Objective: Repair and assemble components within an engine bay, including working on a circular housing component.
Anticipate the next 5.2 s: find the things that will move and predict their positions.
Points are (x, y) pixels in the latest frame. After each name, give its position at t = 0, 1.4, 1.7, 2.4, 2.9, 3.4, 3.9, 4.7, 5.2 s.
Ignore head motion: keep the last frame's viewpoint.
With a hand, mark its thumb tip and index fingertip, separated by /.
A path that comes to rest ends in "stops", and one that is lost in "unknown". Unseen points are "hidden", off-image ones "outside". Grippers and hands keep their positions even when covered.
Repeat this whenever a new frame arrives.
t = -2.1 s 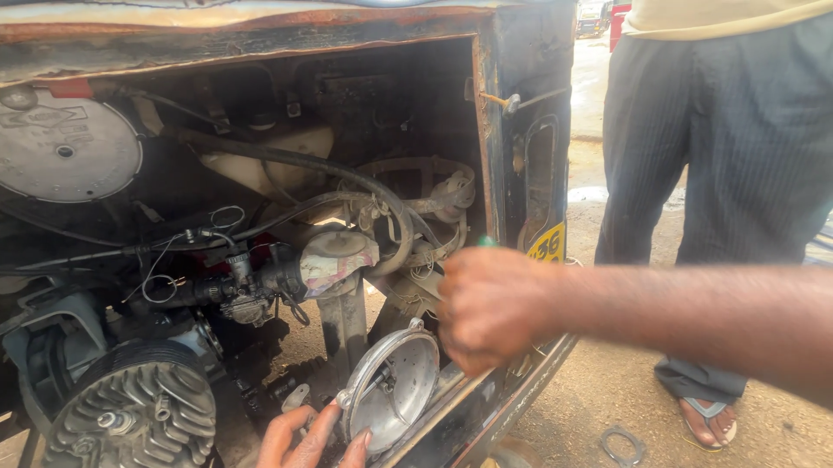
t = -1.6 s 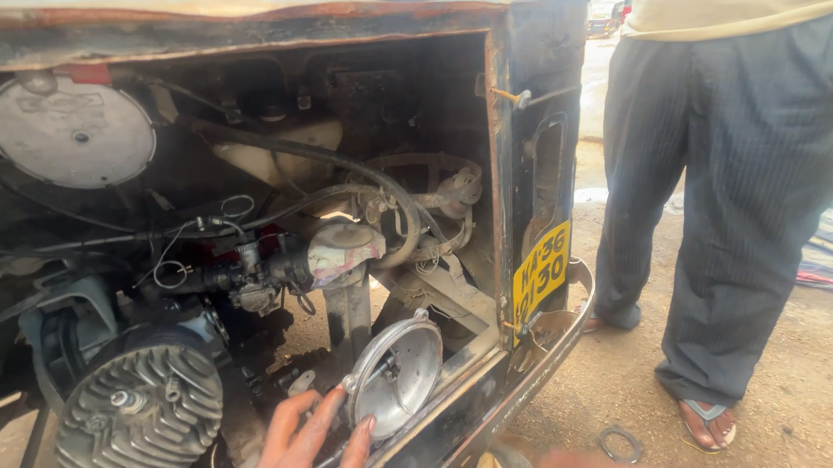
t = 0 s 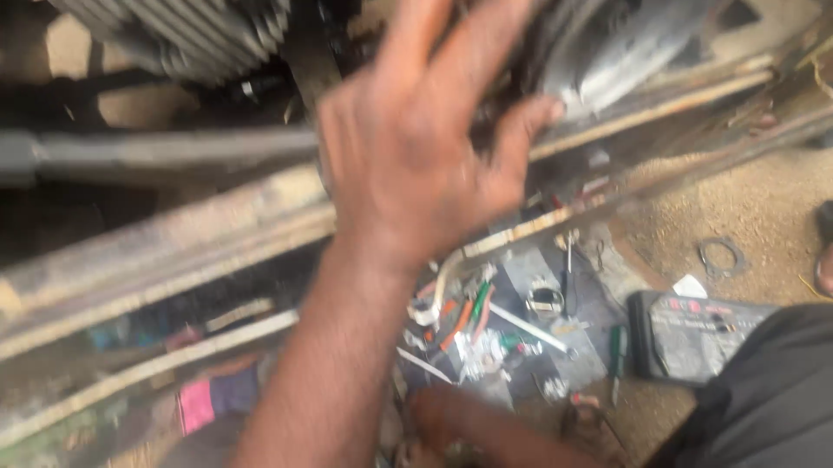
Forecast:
round silver metal housing: (618, 39) outside outside outside outside outside outside outside outside
black cleaning rag: hidden hidden hidden outside (633, 6) (658, 2) outside outside outside
left hand: (534, 121)/(520, 14) outside outside (547, 41)/outside (549, 33)/outside (550, 31)/outside (584, 29)/outside outside outside

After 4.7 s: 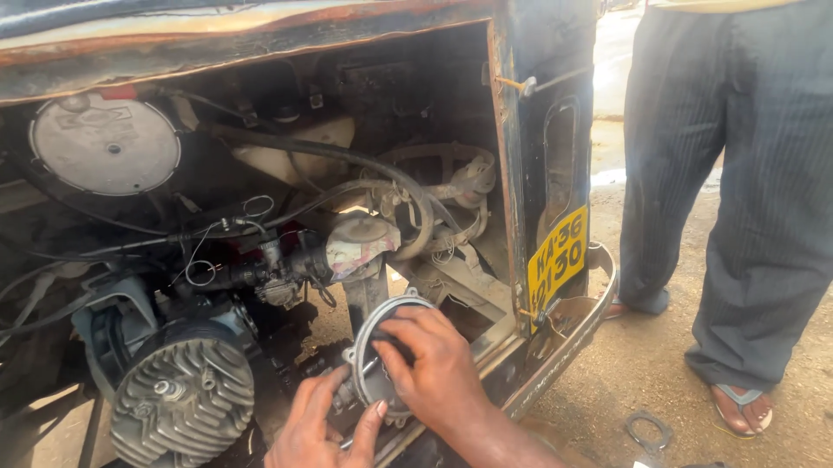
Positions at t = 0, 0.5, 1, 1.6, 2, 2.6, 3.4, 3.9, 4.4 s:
round silver metal housing: (391, 354) (389, 366) (402, 360) (406, 362) (411, 360) (409, 367) (412, 364) (406, 358) (406, 350)
black cleaning rag: (394, 348) (415, 355) (427, 443) (452, 449) (447, 409) (438, 341) (440, 368) (441, 381) hidden
left hand: (385, 405)/(344, 360) (386, 412)/(351, 361) (361, 432)/(347, 360) (349, 428)/(348, 366) (347, 428)/(350, 371) (370, 427)/(355, 365) (396, 429)/(353, 364) stops
right hand: (386, 344)/(388, 327) (408, 321)/(409, 309) (411, 422)/(405, 409) (441, 425)/(438, 407) (435, 436)/(423, 412) (441, 334)/(438, 311) outside/(449, 465) (450, 355)/(460, 363) outside/(420, 463)

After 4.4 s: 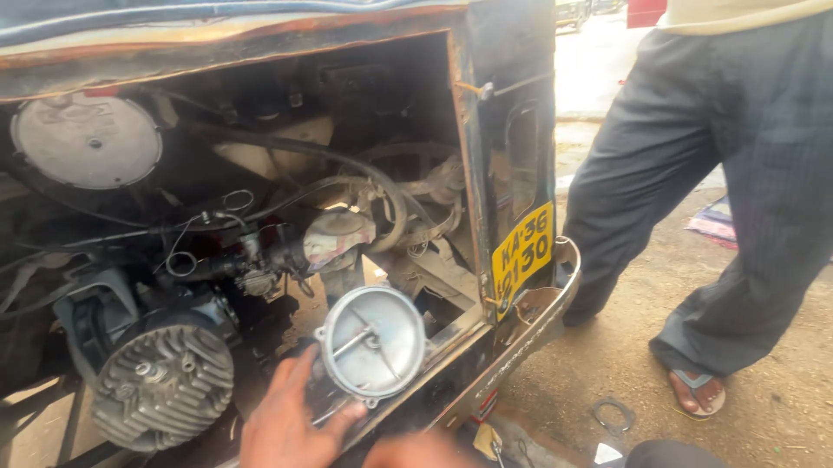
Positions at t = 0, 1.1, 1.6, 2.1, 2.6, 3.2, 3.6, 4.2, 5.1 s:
round silver metal housing: (371, 342) (357, 340) (341, 351) (345, 345) (354, 343) (344, 350) (348, 329) (347, 335) (356, 350)
black cleaning rag: hidden (375, 390) (370, 408) (373, 434) (380, 438) (377, 436) (369, 440) (361, 424) (414, 410)
left hand: (363, 412)/(314, 343) (342, 414)/(302, 343) (333, 421)/(296, 359) (331, 425)/(301, 358) (334, 422)/(309, 360) (327, 426)/(301, 360) (322, 420)/(309, 354) (321, 429)/(301, 361) (342, 420)/(307, 351)
right hand: (396, 467)/(387, 450) (384, 407)/(376, 393) (372, 393)/(361, 390) (358, 392)/(356, 385) (355, 394)/(359, 388) (362, 400)/(369, 391) (325, 372)/(331, 366) (319, 368)/(328, 362) (433, 387)/(426, 372)

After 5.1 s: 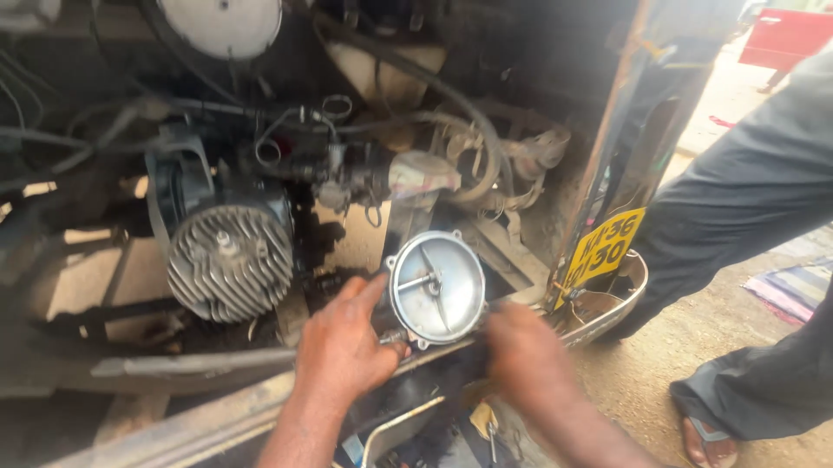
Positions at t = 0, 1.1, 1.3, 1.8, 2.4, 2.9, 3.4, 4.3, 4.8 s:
round silver metal housing: (436, 287) (448, 280) (450, 280) (451, 289) (433, 291) (431, 292) (446, 310) (480, 355) (482, 357)
black cleaning rag: (471, 364) (439, 381) (433, 385) (547, 403) (490, 297) (503, 288) (518, 373) (556, 403) (519, 428)
left hand: (405, 349)/(387, 271) (419, 340)/(394, 265) (423, 339)/(396, 265) (418, 346)/(398, 268) (406, 350)/(381, 278) (403, 350)/(385, 276) unknown
right hand: (496, 349)/(494, 333) (430, 342)/(439, 343) (452, 351)/(458, 353) (536, 395)/(531, 380) (493, 254)/(497, 249) (497, 238)/(507, 235) (504, 385)/(509, 379) (568, 365)/(561, 362) (520, 390)/(527, 398)

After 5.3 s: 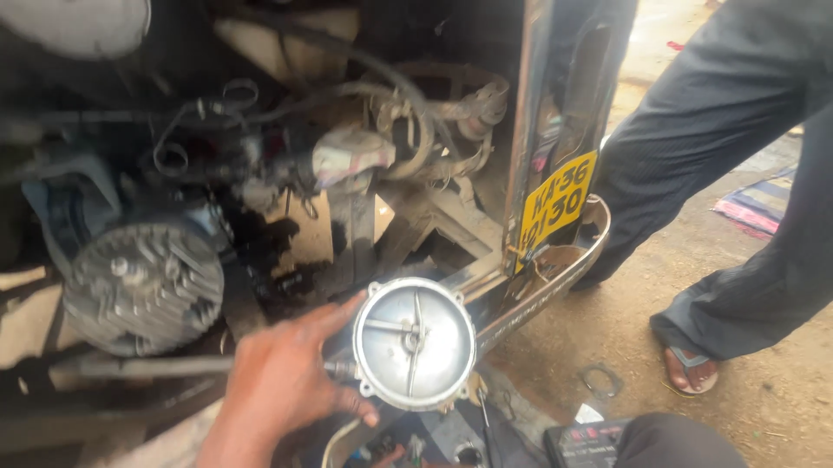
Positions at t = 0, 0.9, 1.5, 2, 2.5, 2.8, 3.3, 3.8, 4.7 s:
round silver metal housing: (414, 343) (396, 342) (397, 339) (393, 341) (392, 341) (394, 347) (392, 332) (392, 333) (404, 344)
black cleaning rag: (463, 415) (444, 432) (451, 415) (431, 423) (408, 389) (463, 406) (433, 412) (469, 415) outside
left hand: (374, 423)/(368, 285) (370, 423)/(348, 299) (374, 411)/(347, 305) (373, 404)/(342, 301) (377, 406)/(343, 302) (376, 422)/(344, 300) (378, 418)/(341, 292) (386, 420)/(336, 295) (394, 420)/(349, 306)

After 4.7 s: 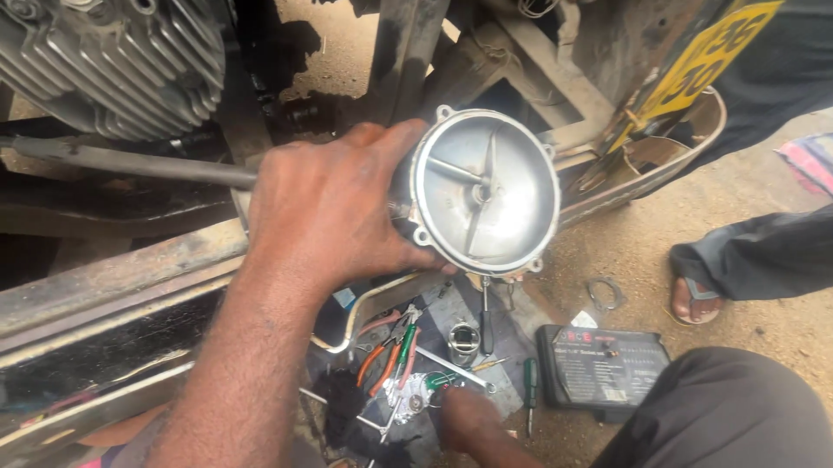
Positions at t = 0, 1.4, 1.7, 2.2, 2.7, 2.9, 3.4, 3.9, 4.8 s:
round silver metal housing: (484, 192) (543, 183) (509, 186) (501, 193) (501, 189) (513, 191) (491, 191) (501, 195) (508, 189)
thin metal pin: hidden hidden (597, 204) (585, 203) (587, 205) (587, 197) (574, 214) (585, 193) (568, 236)
left hand: (449, 283)/(414, 122) (496, 265)/(464, 85) (478, 266)/(458, 99) (458, 260)/(449, 106) (456, 256)/(449, 111) (477, 228)/(463, 97) (456, 242)/(438, 104) (446, 223)/(447, 106) (476, 268)/(460, 108)

